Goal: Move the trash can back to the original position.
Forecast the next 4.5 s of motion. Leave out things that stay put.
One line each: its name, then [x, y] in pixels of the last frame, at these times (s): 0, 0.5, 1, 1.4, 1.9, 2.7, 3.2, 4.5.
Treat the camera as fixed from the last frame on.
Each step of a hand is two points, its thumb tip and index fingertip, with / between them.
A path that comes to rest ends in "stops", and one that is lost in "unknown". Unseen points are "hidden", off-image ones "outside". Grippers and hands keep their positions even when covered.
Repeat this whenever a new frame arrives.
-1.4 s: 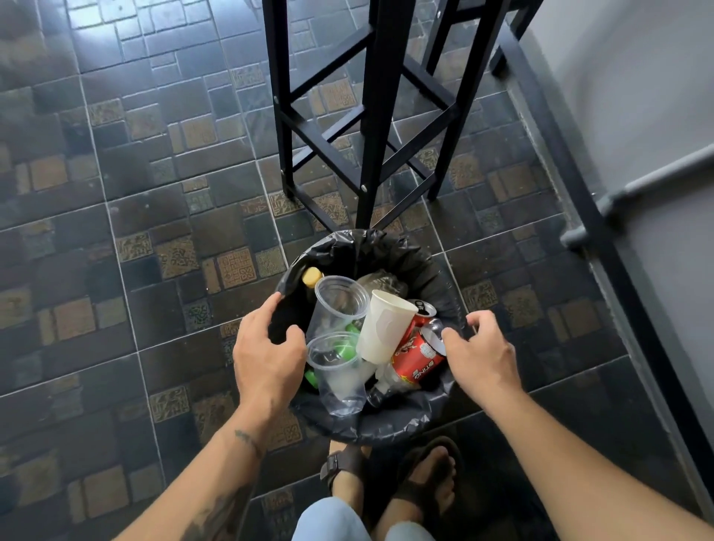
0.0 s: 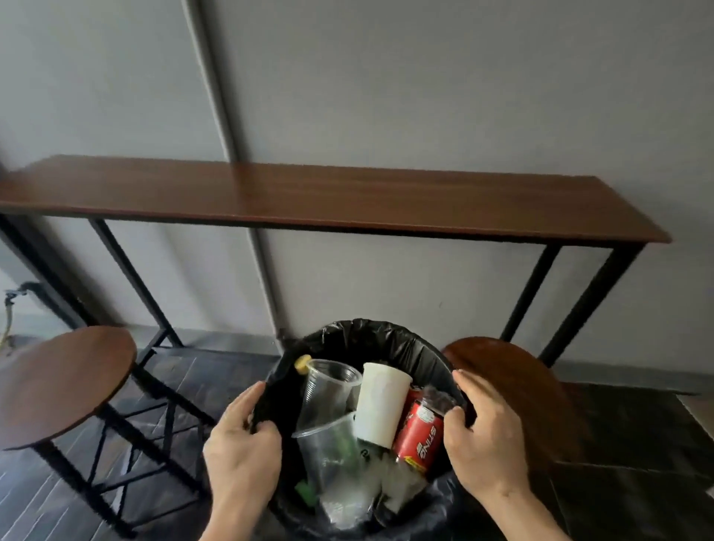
round trash can with black liner, filled with cups and bottles: [363, 433] [535, 506] outside outside outside [620, 403] [580, 413] [621, 387]
left hand: [265, 426]/[266, 379] [432, 430]/[440, 384] outside outside outside [577, 394]/[578, 380] [551, 410]/[544, 396] [594, 382]/[583, 382]
right hand: [449, 404]/[453, 369] [679, 531]/[699, 495] outside outside outside [666, 418]/[655, 394] [617, 430]/[605, 405] [655, 382]/[641, 368]

